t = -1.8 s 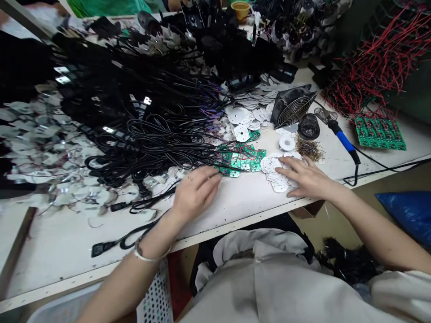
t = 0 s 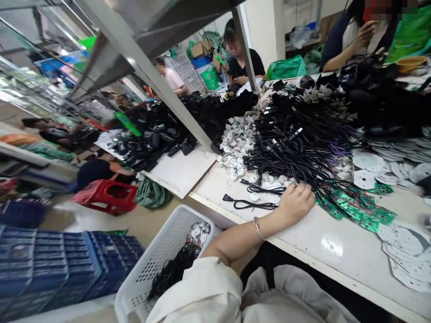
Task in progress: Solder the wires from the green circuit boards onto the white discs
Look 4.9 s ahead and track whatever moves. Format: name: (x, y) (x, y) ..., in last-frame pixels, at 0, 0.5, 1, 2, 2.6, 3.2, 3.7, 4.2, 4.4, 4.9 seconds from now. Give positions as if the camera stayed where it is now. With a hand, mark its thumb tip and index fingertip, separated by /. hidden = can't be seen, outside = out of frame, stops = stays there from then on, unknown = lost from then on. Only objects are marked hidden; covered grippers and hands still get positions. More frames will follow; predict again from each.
blue soldering iron: hidden hidden outside outside outside outside outside (404, 318) stops
left hand: (314, 198)/(311, 192) (306, 215)/(304, 209) (298, 229)/(296, 217) (317, 227)/(318, 227) (316, 229)/(318, 228) (324, 233)/(323, 235) (323, 233)/(321, 237) stops

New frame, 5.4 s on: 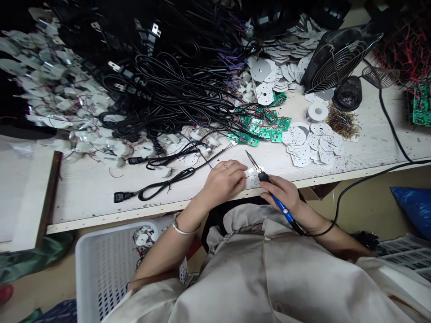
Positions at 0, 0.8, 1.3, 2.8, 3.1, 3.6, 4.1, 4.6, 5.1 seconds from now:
blue soldering iron: (276, 199) (274, 197) (295, 193) (276, 199) (276, 199) (279, 202) (278, 199) (278, 198) (276, 196)
small white motor with wires: hidden hidden hidden hidden hidden (161, 173) (172, 197) (177, 188) hidden
left hand: (244, 177)/(244, 179) (245, 176)/(245, 176) (247, 176)/(248, 178) (247, 176)/(249, 179) (243, 178)/(242, 176) (168, 175)/(159, 168) (183, 189)/(178, 186) (173, 166)/(172, 163) (240, 180)/(241, 184)
right hand: (263, 192)/(259, 183) (263, 189)/(258, 183) (278, 186)/(274, 180) (265, 192)/(259, 184) (264, 190)/(258, 183) (265, 189)/(261, 182) (266, 189)/(261, 182) (266, 187)/(262, 180) (264, 185)/(259, 179)

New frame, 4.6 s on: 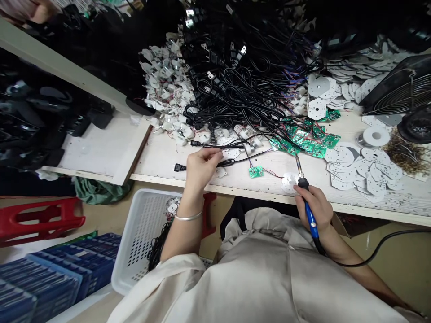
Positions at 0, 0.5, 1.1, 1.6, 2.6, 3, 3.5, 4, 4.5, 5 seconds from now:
blue soldering iron: (308, 210) (306, 207) (314, 205) (337, 214) (317, 208) (311, 205) (339, 214) (335, 212) (336, 212) (340, 215)
left hand: (222, 153)/(221, 150) (274, 181)/(273, 185) (279, 177)/(280, 179) (278, 177)/(278, 181) (278, 177)/(278, 181) (283, 179)/(282, 180) (279, 178)/(279, 182) stops
right hand: (297, 195)/(297, 187) (296, 193)/(293, 186) (303, 196)/(300, 188) (322, 198)/(313, 198) unknown

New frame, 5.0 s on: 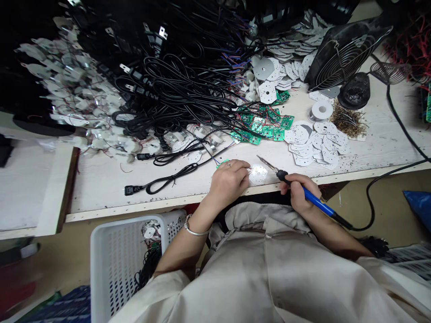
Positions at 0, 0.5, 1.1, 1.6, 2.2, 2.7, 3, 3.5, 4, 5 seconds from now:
blue soldering iron: (306, 193) (334, 163) (304, 144) (283, 175) (278, 171) (402, 168) (394, 164) (397, 172) (319, 189) (311, 185)
white disc: (259, 174) (239, 176) hidden hidden hidden hidden hidden hidden hidden hidden
green circuit board with wires: hidden (235, 137) (235, 137) (239, 168) (242, 169) (245, 169) (245, 170) (243, 169) (247, 163) (248, 162)
left hand: (247, 173)/(247, 176) (223, 183)/(221, 178) (225, 165)/(222, 158) (240, 173)/(235, 164) (253, 159)/(251, 161) (259, 162)/(260, 164) (260, 164)/(260, 166) (260, 163)/(260, 166) (259, 161)/(259, 166) (257, 161)/(258, 165)
right hand: (292, 183)/(285, 178) (318, 154)/(320, 143) (292, 142)/(297, 128) (277, 174)/(266, 164) (272, 169)/(267, 158) (405, 144)/(385, 147) (395, 143)/(378, 145) (402, 148)/(386, 148) (304, 173)/(294, 174) (296, 171)/(287, 171)

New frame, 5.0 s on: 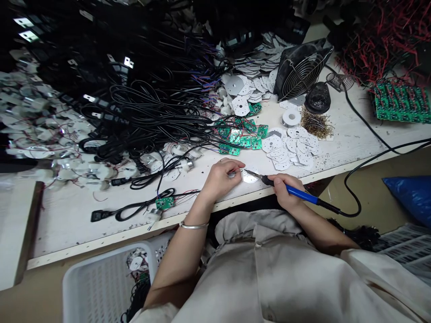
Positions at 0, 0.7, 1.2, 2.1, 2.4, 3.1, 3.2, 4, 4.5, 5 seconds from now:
blue soldering iron: (290, 189) (288, 189) (269, 192) (271, 187) (281, 189) (289, 193) (290, 193) (266, 196) (267, 202) (268, 204)
green circuit board with wires: (231, 173) (231, 174) (231, 176) hidden hidden hidden hidden hidden (219, 187) (221, 187)
left hand: (238, 172)/(240, 176) (238, 172)/(240, 176) (241, 174)/(242, 175) (244, 173)/(246, 175) (242, 174)/(245, 177) (240, 174)/(243, 177) (240, 174)/(243, 177) (241, 176)/(245, 178) (223, 187)/(224, 182) (103, 199)/(100, 204)
right hand: (274, 178)/(267, 179) (273, 178)/(266, 180) (257, 185)/(251, 174) (260, 181)/(257, 170) (270, 183)/(267, 174) (276, 182)/(268, 184) (277, 181)/(269, 183) (257, 186)/(252, 177) (256, 193)/(248, 185) (256, 193)/(248, 186)

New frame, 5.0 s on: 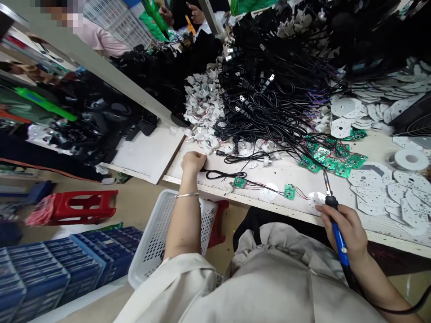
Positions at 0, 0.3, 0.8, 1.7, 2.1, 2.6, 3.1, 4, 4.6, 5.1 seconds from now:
blue soldering iron: (337, 234) (335, 231) (335, 230) (341, 224) (330, 222) (338, 223) (351, 229) (379, 243) (391, 252) (341, 226)
white disc: (317, 202) (315, 201) (317, 198) (319, 195) (315, 192) (317, 194) (323, 195) (323, 195) (323, 195) (319, 197)
small white motor with wires: hidden (204, 148) (232, 156) (301, 174) (306, 179) (310, 177) (315, 178) stops
left hand: (207, 157)/(204, 159) (200, 145)/(203, 146) (280, 152)/(278, 153) (318, 193)/(318, 193) (319, 203)/(321, 203) (312, 192)/(312, 195) (312, 195)/(312, 197) (311, 194)/(311, 197) (310, 194)/(311, 197) (310, 199)/(309, 200)
right hand: (322, 215)/(323, 204) (320, 214)/(324, 203) (321, 213)/(320, 202) (326, 208)/(324, 196) (320, 202)/(318, 196) (326, 206)/(320, 197) unknown

